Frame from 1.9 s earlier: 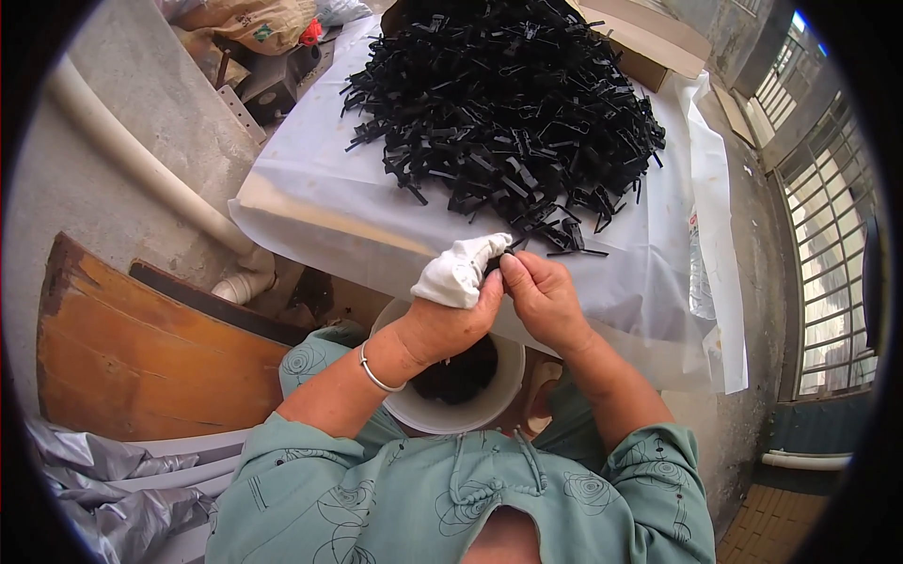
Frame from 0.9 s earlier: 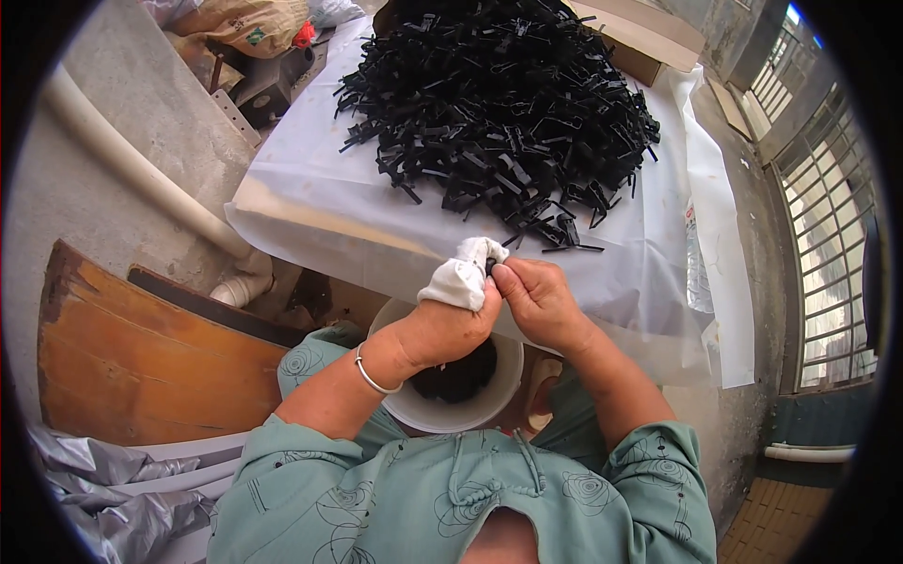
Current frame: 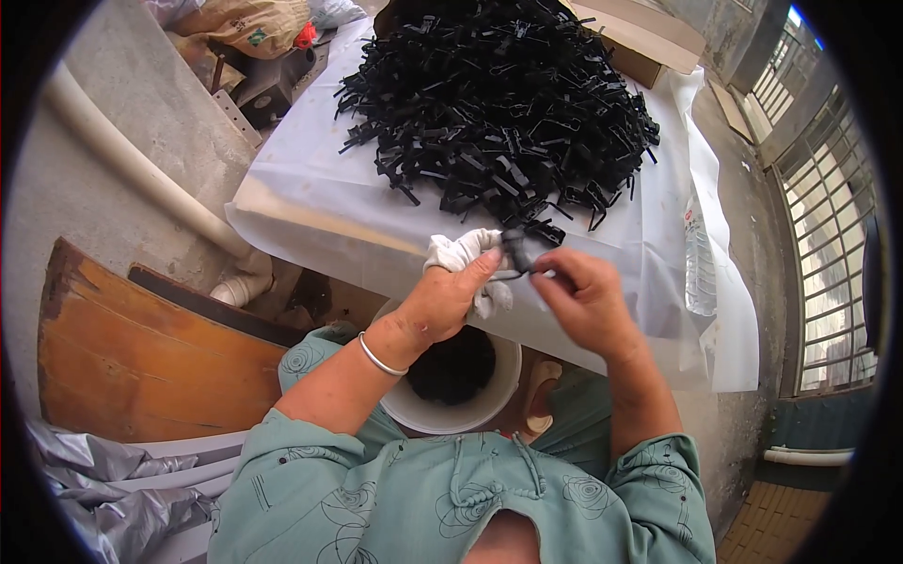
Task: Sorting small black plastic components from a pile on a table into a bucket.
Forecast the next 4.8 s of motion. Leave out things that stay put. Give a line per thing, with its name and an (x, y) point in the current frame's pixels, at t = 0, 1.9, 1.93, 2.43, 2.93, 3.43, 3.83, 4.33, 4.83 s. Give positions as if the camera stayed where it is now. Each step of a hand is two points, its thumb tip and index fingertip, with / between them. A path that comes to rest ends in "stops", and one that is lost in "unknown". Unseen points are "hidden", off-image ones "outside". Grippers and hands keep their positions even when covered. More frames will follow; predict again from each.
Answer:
black plastic component: (518, 254) (493, 261) (495, 262) (484, 270) hidden hidden hidden hidden hidden
black plastic component: hidden hidden hidden (515, 222) (509, 225) (488, 233) (508, 259) (487, 264) (469, 236)
left hand: (499, 255)/(510, 250) (489, 267)/(503, 241) (493, 272)/(508, 247) (489, 288)/(495, 269) (463, 254)/(472, 256) (476, 230)/(483, 221) (503, 271)/(506, 246) (491, 272)/(497, 244) (479, 245)/(480, 216)
right hand: (542, 276)/(545, 265) (507, 272)/(514, 261) (506, 270)/(515, 262) (487, 277)/(497, 294) (531, 243)/(535, 238) (511, 260)/(512, 257) (504, 255)/(519, 262) (497, 264)/(502, 282) (506, 272)/(509, 268)

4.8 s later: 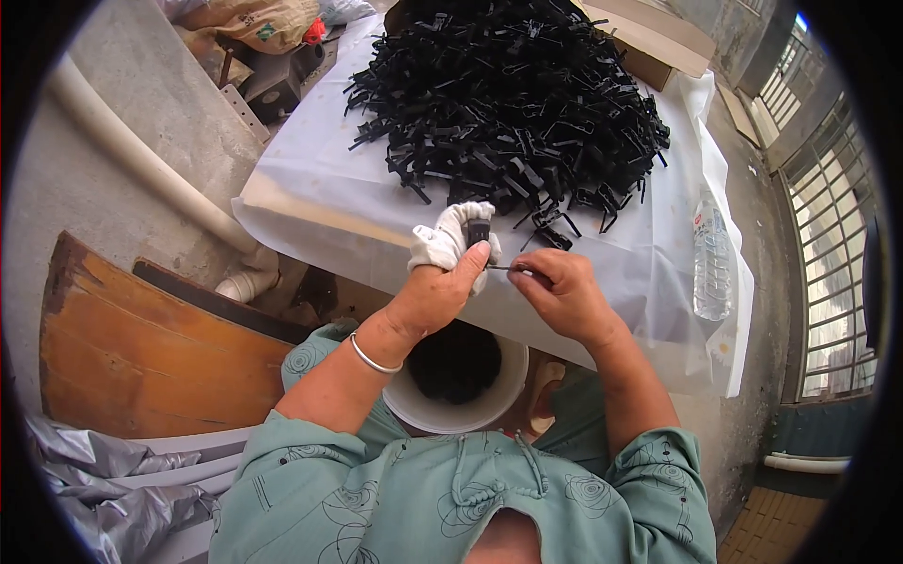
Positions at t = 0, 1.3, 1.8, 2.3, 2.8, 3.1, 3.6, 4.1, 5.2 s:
black plastic component: (553, 237) (522, 282) (515, 261) (498, 264) (482, 243) (496, 259) hidden hidden hidden
black plastic component: hidden (533, 228) (533, 228) (533, 228) (533, 228) (533, 228) (533, 228) (523, 323) (501, 264)
left hand: (488, 245)/(489, 215) (504, 276)/(519, 252) (508, 272)/(518, 245) (500, 271)/(505, 241) (489, 254)/(495, 228) (500, 275)/(514, 253) (491, 288)/(490, 262) (507, 319)/(524, 303) (501, 270)/(507, 241)
right hand: (514, 272)/(518, 268) (534, 290)/(541, 278) (508, 271)/(523, 264) (506, 261)/(509, 277) (516, 272)/(521, 262) (510, 267)/(520, 273) (543, 250)/(560, 260) (534, 304)/(536, 297) (506, 262)/(511, 277)

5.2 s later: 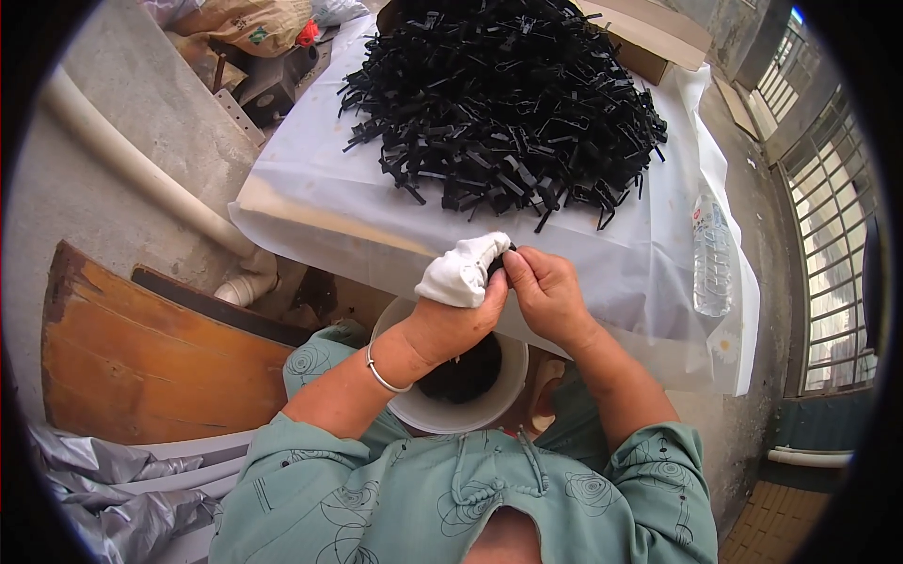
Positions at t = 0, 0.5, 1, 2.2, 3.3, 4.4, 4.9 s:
black plastic component: (498, 262) (471, 234) (495, 260) hidden hidden hidden hidden
black plastic component: hidden hidden hidden hidden hidden (513, 225) (485, 252)
left hand: (499, 268)/(504, 240) (485, 247)/(484, 217) (495, 274)/(506, 246) (497, 255)/(502, 234) (484, 258)/(498, 232) (458, 248)/(473, 247) (479, 248)/(483, 230)
right hand: (503, 260)/(509, 276) (513, 274)/(515, 264) (501, 266)/(508, 280) (498, 262)/(520, 264) (505, 266)/(511, 256) (505, 237)/(511, 235) (488, 254)/(509, 254)

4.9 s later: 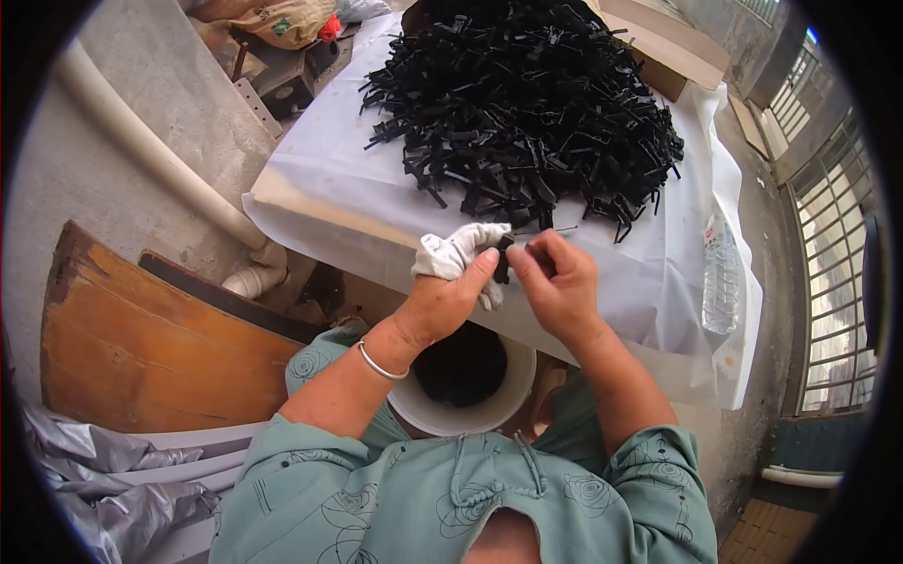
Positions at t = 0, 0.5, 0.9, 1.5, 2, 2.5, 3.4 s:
left hand: (498, 255)/(502, 237) (502, 273)/(506, 241) (493, 269)/(498, 238) (495, 270)/(497, 242) (496, 271)/(509, 244) (489, 273)/(504, 245) (504, 283)/(507, 260)
right hand: (507, 261)/(527, 263) (505, 259)/(516, 269) (504, 265)/(505, 285) (504, 260)/(498, 279) (503, 271)/(510, 258) (499, 272)/(504, 276) (565, 244)/(570, 240)

